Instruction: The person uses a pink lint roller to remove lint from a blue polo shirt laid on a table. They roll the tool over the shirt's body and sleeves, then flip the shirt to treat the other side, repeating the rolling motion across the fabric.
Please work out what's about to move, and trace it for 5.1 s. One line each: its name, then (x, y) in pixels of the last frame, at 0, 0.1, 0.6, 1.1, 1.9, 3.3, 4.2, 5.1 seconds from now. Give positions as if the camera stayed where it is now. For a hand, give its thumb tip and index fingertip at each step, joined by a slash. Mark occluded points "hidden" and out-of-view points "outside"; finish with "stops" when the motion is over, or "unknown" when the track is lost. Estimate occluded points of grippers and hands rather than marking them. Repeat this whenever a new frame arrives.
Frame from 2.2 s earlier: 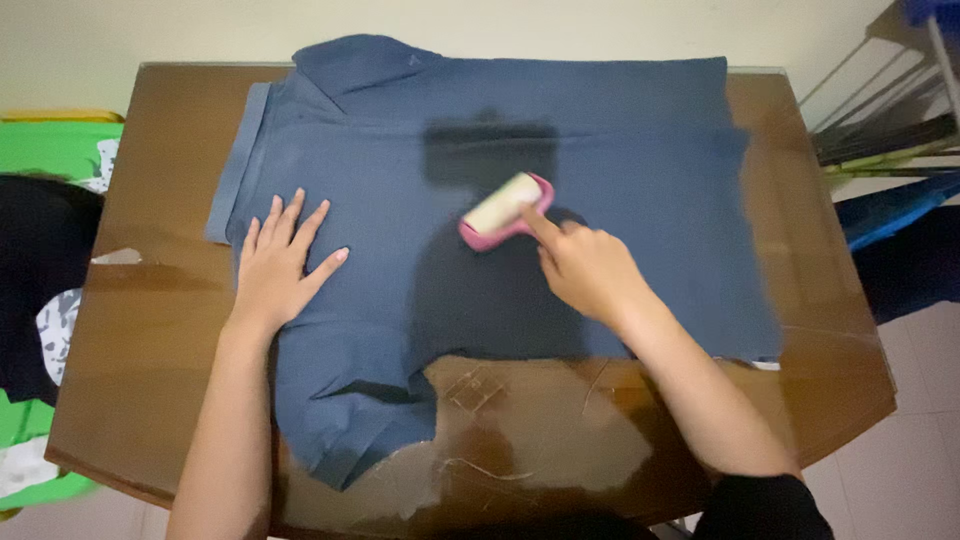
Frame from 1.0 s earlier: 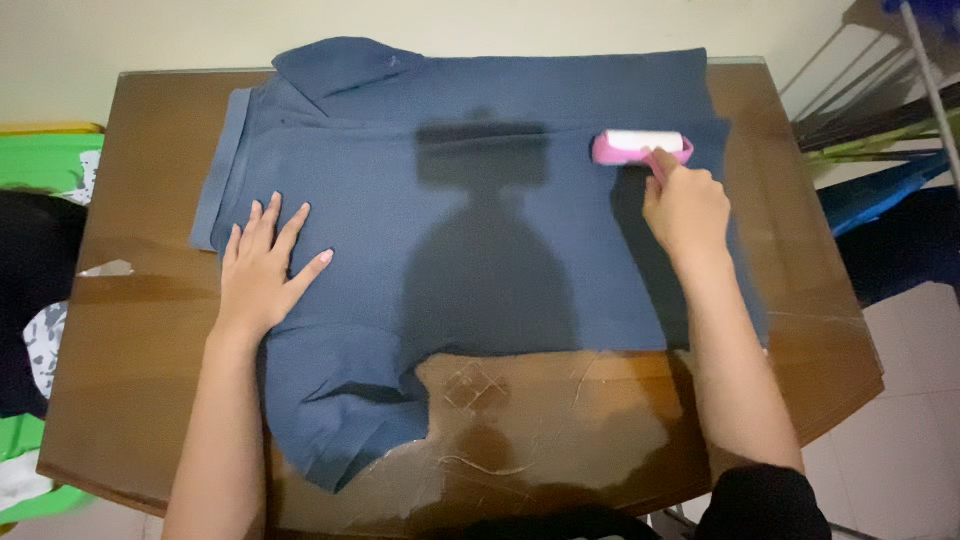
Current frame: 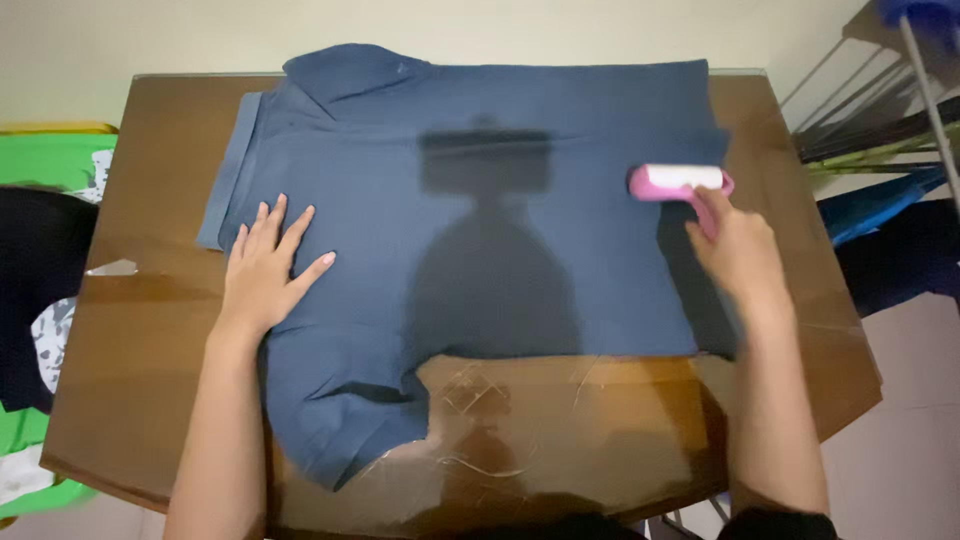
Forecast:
pink lint roller: (682, 185) (690, 222) (723, 284) (470, 245) (338, 254) (430, 217) (581, 189) (651, 163)
left hand: (331, 259)/(308, 209) (325, 260)/(301, 213) (261, 246)/(193, 237) (243, 246)/(190, 243) (243, 237)/(224, 203) (290, 242)/(268, 202) (334, 258)/(318, 210) (335, 259)/(319, 211)
right hand: (689, 226)/(700, 187) (712, 264)/(715, 230) (778, 288)/(772, 294) (506, 239)/(521, 244) (363, 247)/(391, 250) (499, 224)/(455, 201) (605, 230)/(607, 187) (657, 185)/(674, 176)

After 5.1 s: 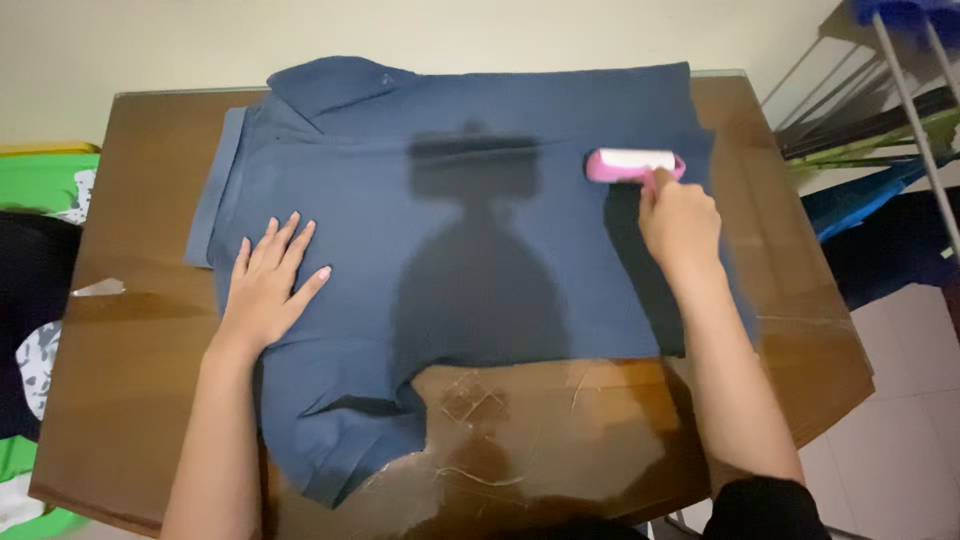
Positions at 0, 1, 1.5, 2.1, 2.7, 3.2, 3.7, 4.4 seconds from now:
pink lint roller: (638, 166) (688, 221) (681, 275) (424, 299) (267, 266) (380, 245) (283, 204) (568, 202)
left hand: (326, 273)/(309, 225) (324, 276)/(306, 226) (317, 280)/(298, 230) (241, 253)/(229, 222) (210, 253)/(169, 241) (243, 249)/(229, 216) (232, 252)/(226, 217) (283, 258)/(271, 218)
right hand: (645, 187)/(660, 178) (723, 275)/(723, 230) (769, 294)/(734, 266) (489, 323)/(449, 284) (330, 301)/(298, 261) (419, 249)/(396, 224) (355, 209)/(306, 189) (643, 195)/(593, 186)

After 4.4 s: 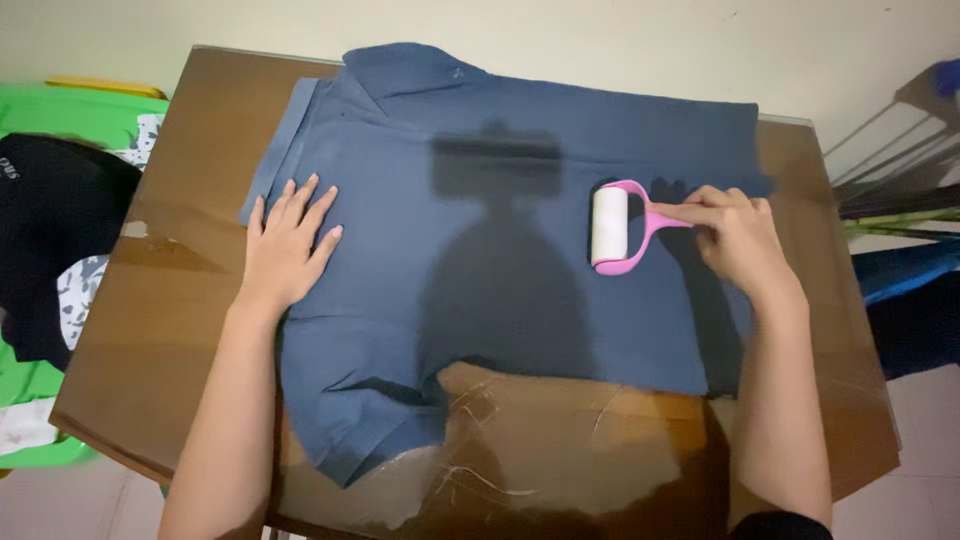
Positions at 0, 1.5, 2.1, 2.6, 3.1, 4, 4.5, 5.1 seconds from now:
pink lint roller: (626, 225) (427, 260) (638, 286) (546, 292) (659, 301) (612, 194) (678, 265) (704, 275)
left hand: (338, 232)/(333, 191) (354, 241)/(346, 197) (356, 245)/(348, 201) (453, 349)/(455, 251) (452, 352)/(455, 252) (398, 261)/(376, 204) stops
right hand: (704, 231)/(655, 214) (508, 282)/(452, 255) (722, 294)/(673, 278) (629, 302)/(573, 277) (747, 311)/(693, 299) (614, 221)/(627, 196) (703, 273)/(709, 283) (731, 287)/(733, 284)

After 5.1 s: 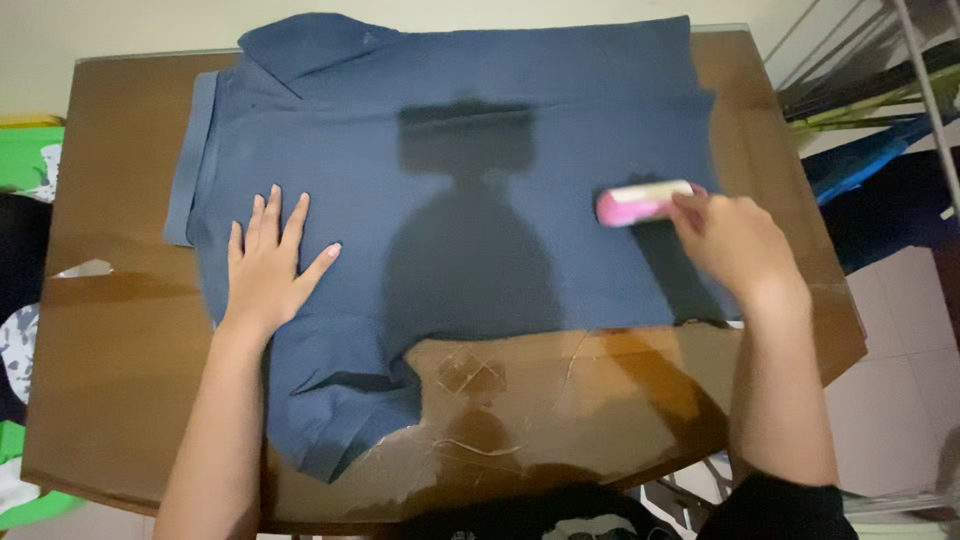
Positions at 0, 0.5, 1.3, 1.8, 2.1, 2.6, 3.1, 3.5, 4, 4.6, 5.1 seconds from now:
pink lint roller: (650, 204) (681, 118) (752, 275) (535, 283) (590, 274) (477, 306) (616, 287) (577, 296) (495, 317) (547, 305) (700, 278)
left hand: (337, 250)/(302, 196) (336, 249)/(301, 194) (320, 289)/(288, 206) (317, 293)/(286, 208) (312, 295)/(285, 212) (396, 354)/(375, 330) (387, 347)/(380, 330) (398, 343)/(379, 332) (386, 357)/(370, 328) stops
right hand: (676, 211)/(680, 207) (684, 136)/(694, 128) (831, 307)/(780, 265) (609, 269)/(548, 271) (655, 266)/(602, 265) (552, 286)/(489, 291) (705, 285)/(638, 281) (652, 293)/(591, 284) (575, 313)/(511, 306) (620, 303)/(564, 296) (765, 271)/(729, 267)

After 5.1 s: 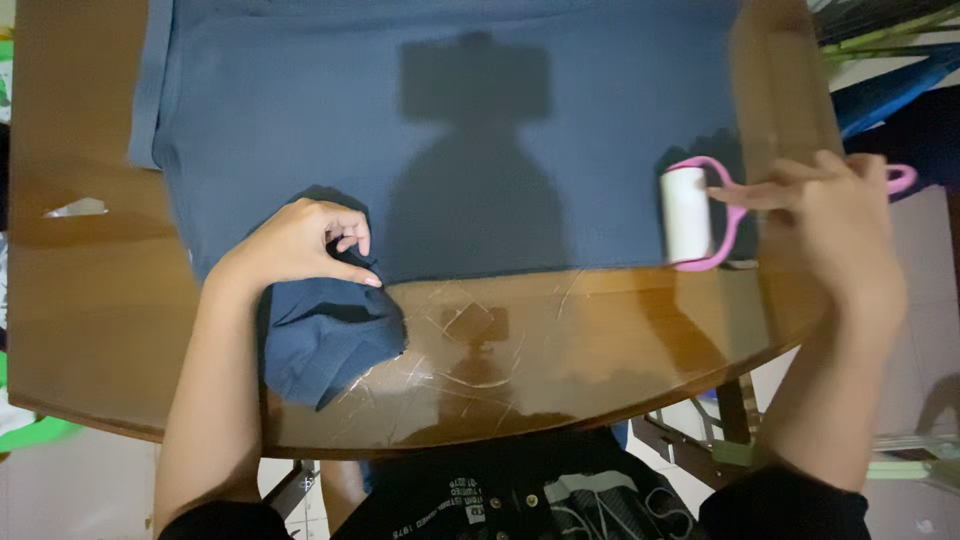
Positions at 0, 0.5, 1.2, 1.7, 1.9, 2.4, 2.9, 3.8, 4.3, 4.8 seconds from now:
pink lint roller: (705, 212) (687, 188) (520, 113) (633, 43) (733, 36) (703, 50) (707, 58) stops
blue polo shirt: (442, 144) (442, 144) (448, 137) (460, 137) (451, 139) (281, 151) (268, 167) (308, 163) stops
left hand: (371, 285)/(351, 259) (299, 175)/(278, 157) (362, 256)/(340, 249) (474, 123)/(466, 62) (460, 109)/(451, 75) (223, 104)/(178, 89) (366, 182)/(366, 166) (485, 200)/(464, 141) (452, 159)/(430, 124) (489, 168)/(485, 123)
right hand: (776, 204)/(738, 200) (743, 209)/(748, 157) (558, 145)/(573, 118) (657, 94)/(676, 80) (732, 86)/(758, 73) (701, 97)/(730, 83) (478, 231)/(497, 187) (558, 158)/(578, 152) (579, 159)/(586, 140) (551, 160)/(544, 119)

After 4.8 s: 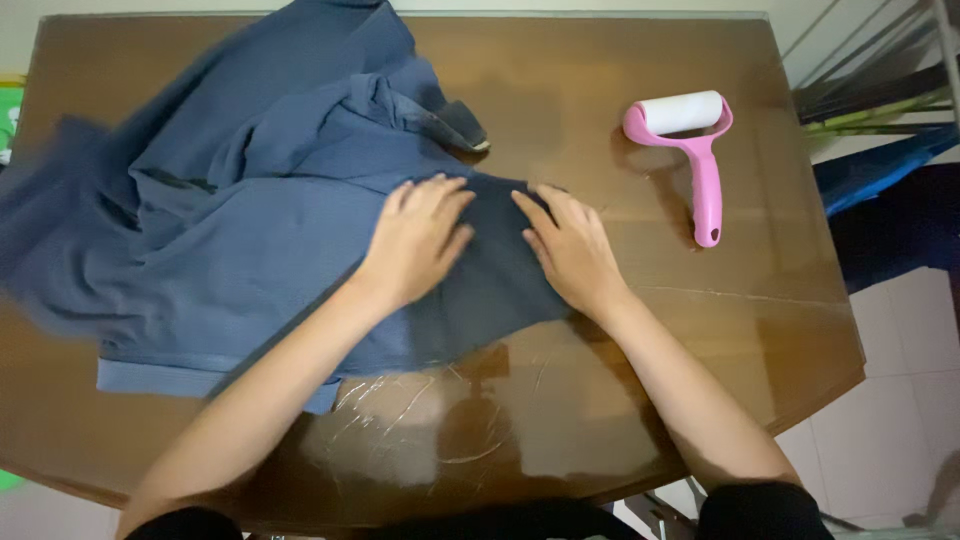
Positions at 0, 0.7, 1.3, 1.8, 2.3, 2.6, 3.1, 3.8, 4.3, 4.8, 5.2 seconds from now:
pink lint roller: (687, 139) (687, 139) (687, 139) (687, 125) (575, 188) (514, 245) (543, 248) (578, 249) (537, 247) (476, 203) (575, 222)
left hand: (469, 236)/(468, 192) (493, 283)/(488, 196) (478, 305)/(475, 203) (449, 326)/(442, 223) (423, 257)/(425, 208) (433, 237)/(440, 195) (420, 264)/(411, 200) (442, 306)/(434, 223) stops
right hand: (531, 233)/(524, 193) (580, 205)/(605, 170) (521, 241)/(523, 186) (688, 170)/(733, 168) (627, 192)/(630, 202) (549, 241)/(574, 246) (561, 245)/(606, 242) (591, 247)/(647, 234) (551, 245)/(592, 233) (499, 195)/(540, 214) (592, 215)/(627, 205)

